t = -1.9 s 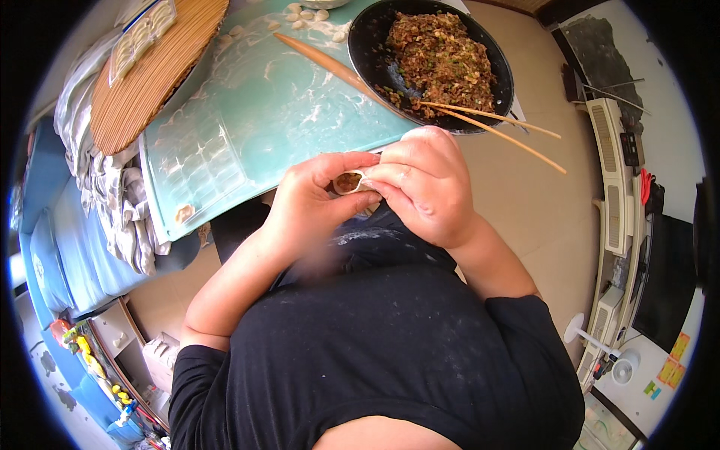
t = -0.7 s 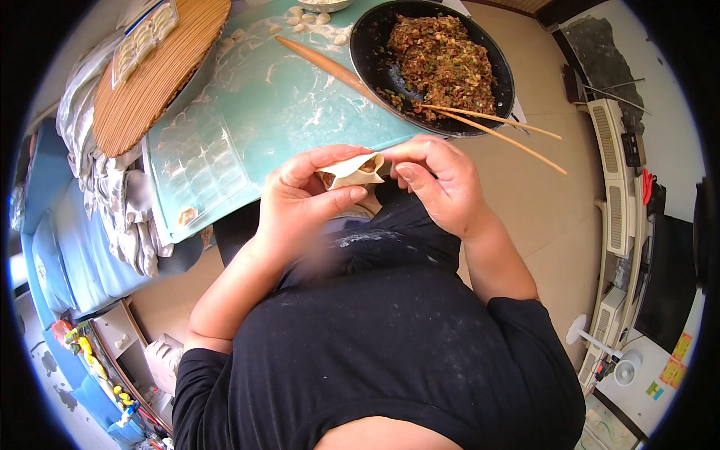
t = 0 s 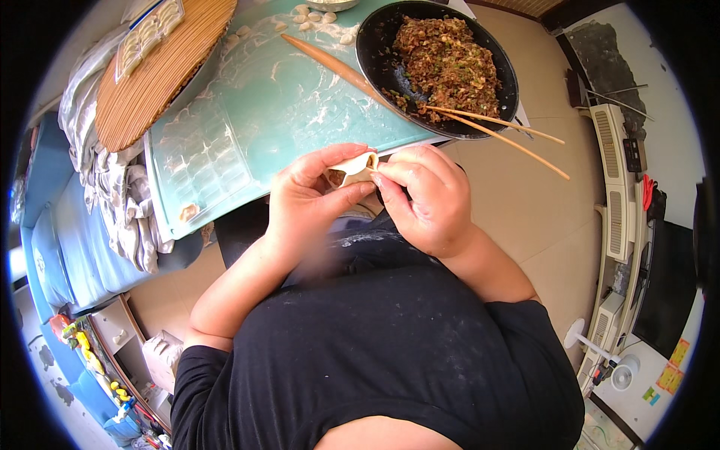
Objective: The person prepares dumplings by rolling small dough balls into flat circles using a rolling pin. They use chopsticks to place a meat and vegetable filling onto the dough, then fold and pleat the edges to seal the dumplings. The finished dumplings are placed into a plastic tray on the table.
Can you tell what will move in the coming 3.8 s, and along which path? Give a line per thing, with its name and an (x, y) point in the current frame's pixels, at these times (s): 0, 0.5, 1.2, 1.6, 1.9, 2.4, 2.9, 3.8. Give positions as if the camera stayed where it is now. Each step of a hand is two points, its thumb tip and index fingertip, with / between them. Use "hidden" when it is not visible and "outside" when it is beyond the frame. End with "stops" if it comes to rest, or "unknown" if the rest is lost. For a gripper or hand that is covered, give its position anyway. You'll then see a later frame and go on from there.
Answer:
dumpling: (354, 170) (355, 172) (357, 183) (362, 179) (355, 187) (368, 188) (368, 193) (370, 196)
left hand: (369, 187)/(365, 149) (370, 190)/(364, 149) (373, 201)/(369, 162) (374, 195)/(368, 162) (370, 200)/(368, 167) (378, 212)/(382, 177) (384, 214)/(390, 183) (381, 219)/(389, 189)
right hand: (379, 178)/(386, 169) (375, 180)/(373, 147) (379, 178)/(372, 161) (375, 190)/(370, 156) (375, 192)/(369, 169) (387, 180)/(383, 170) (381, 197)/(369, 188) (381, 199)/(372, 181)

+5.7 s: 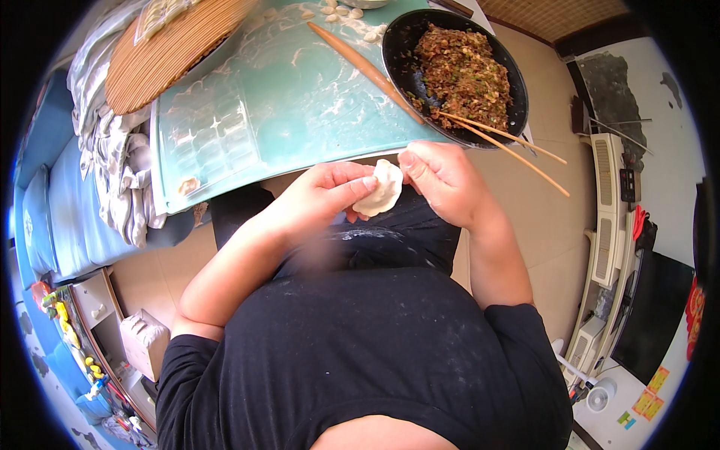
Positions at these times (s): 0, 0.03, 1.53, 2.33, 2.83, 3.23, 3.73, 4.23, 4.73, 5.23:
dumpling: (380, 189) (381, 189) (364, 171) (351, 169) (225, 177) (214, 166) (214, 171) (146, 90) stops
clear plastic dumpling tray: (207, 145) (207, 145) (207, 145) (207, 145) (207, 145) (207, 145) (207, 145) (207, 145) (213, 144) (178, 144)
left hand: (377, 182)/(390, 184) (377, 182)/(390, 184) (370, 177)/(370, 150) (329, 153)/(352, 146) (242, 184)/(236, 161) (218, 171)/(216, 156) (216, 173)/(213, 162) (213, 177)/(211, 177) (215, 181)/(225, 186) (179, 200)/(183, 206)
right hand: (401, 160)/(411, 174) (399, 163)/(410, 175) (394, 165)/(396, 177) (375, 179)/(383, 188) (389, 182)/(385, 194) (380, 188)/(381, 199) (385, 190)/(387, 201) (386, 187)/(386, 197) (372, 178)/(373, 189) (380, 183)/(380, 195)

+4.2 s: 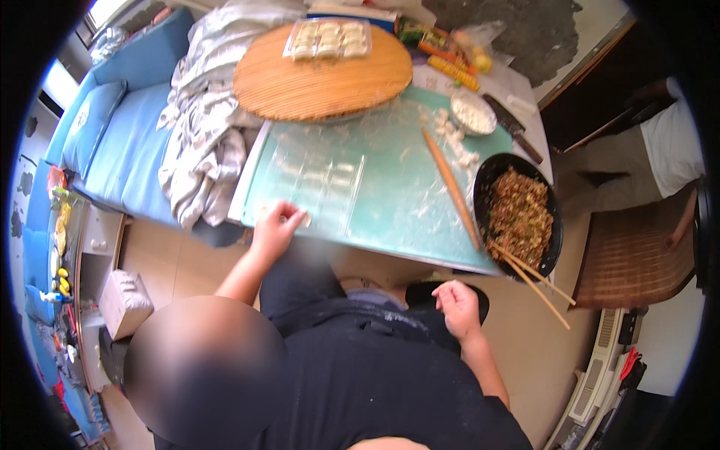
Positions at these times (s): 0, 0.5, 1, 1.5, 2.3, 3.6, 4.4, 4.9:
clear plastic dumpling tray: (312, 188) (308, 187) (299, 176) (291, 82) (293, 88) stops
black pan of meat filling: (518, 216) (518, 216) (518, 216) (518, 216) (523, 217) (524, 201) stops
wooden rolling pin: (452, 188) (452, 188) (452, 188) (452, 188) (452, 188) (447, 187) (427, 193) (423, 199)
left hand: (301, 217)/(299, 215) (294, 219)/(300, 227) (273, 221)/(274, 227) (283, 114)/(286, 123) (349, 223)/(346, 204) (372, 209)/(373, 191) (443, 132)/(440, 114) (471, 194)/(482, 177)
right hand: (441, 289)/(436, 296) (433, 279)/(428, 287) (436, 284)/(430, 293) (449, 283)/(444, 291) (522, 272)/(512, 272) (463, 237)/(470, 229) (453, 246)/(465, 249) (450, 244)/(462, 247)

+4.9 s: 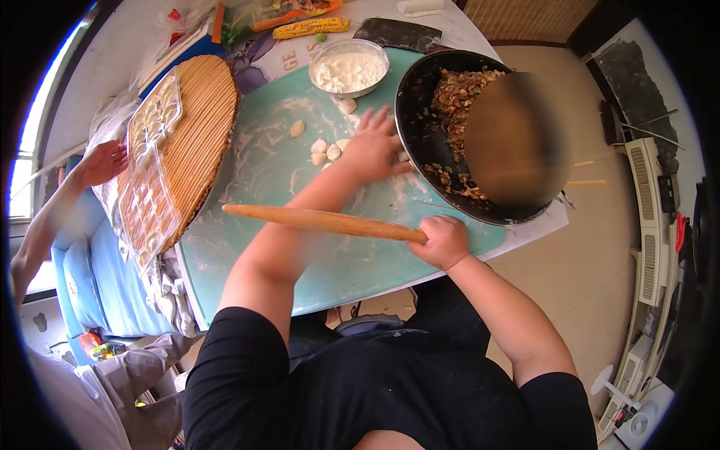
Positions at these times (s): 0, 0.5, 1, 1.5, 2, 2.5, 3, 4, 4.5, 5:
wooden rolling pin: (332, 223) (334, 213) (336, 206) (342, 189) (347, 184) (347, 178) (345, 180) (348, 167) stops
small dough piece: hidden hidden hidden hidden hidden hidden hidden (261, 230) (277, 240) (288, 239)
left hand: (405, 159)/(408, 128) (350, 122)/(338, 102) (316, 147)/(306, 127) (309, 173)/(289, 145) (360, 157)/(351, 125) (394, 153)/(392, 132) (342, 139)/(344, 125) (271, 238)/(249, 224) (283, 247)/(270, 232) (295, 243)/(287, 227)
right hand: (410, 239)/(426, 236) (409, 237)/(423, 234) (411, 231)/(427, 230) (416, 222)/(433, 223) (416, 221)/(435, 223) (418, 220)/(436, 221) (415, 224)/(434, 227) (413, 212)/(432, 215) stops

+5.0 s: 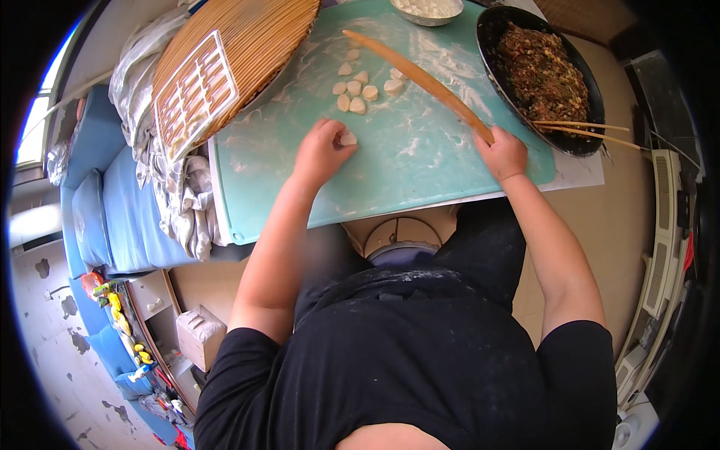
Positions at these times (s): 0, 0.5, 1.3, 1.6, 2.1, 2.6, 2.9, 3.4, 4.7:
small dough piece: (348, 139) (338, 152) hidden hidden hidden (282, 133) stops
small dough piece: (343, 102) (343, 102) (343, 102) (343, 102) (343, 102) (347, 133) (346, 145) (350, 145) (300, 120)
small dough piece: (358, 106) (358, 106) (358, 106) (358, 106) (358, 106) (358, 106) (358, 106) (358, 106) (363, 151)
left hand: (351, 148)/(345, 131) (339, 161)/(332, 140) (356, 157)/(338, 126) (364, 163)/(342, 132) (315, 127)/(306, 107) (350, 147)/(350, 121) (348, 159)/(345, 138) (354, 159)/(347, 130) (367, 162)/(364, 143)

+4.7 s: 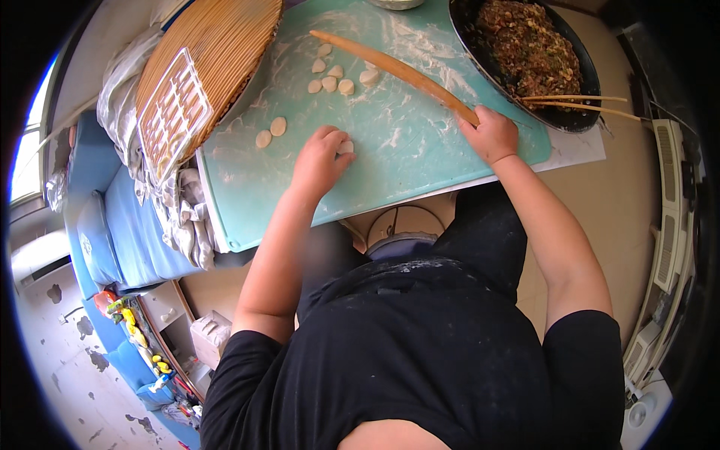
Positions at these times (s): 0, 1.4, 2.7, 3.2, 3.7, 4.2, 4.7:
small dough piece: (345, 147) hidden (280, 143) stops
small dough piece: (315, 85) (315, 85) (329, 144) (326, 143) (333, 139) (336, 140) hidden
left hand: (351, 157)/(346, 139) (368, 122)/(349, 91) (341, 154)/(327, 136) (336, 149)/(324, 132) (340, 144)/(327, 129) (342, 150)/(326, 121) (354, 159)/(336, 126)

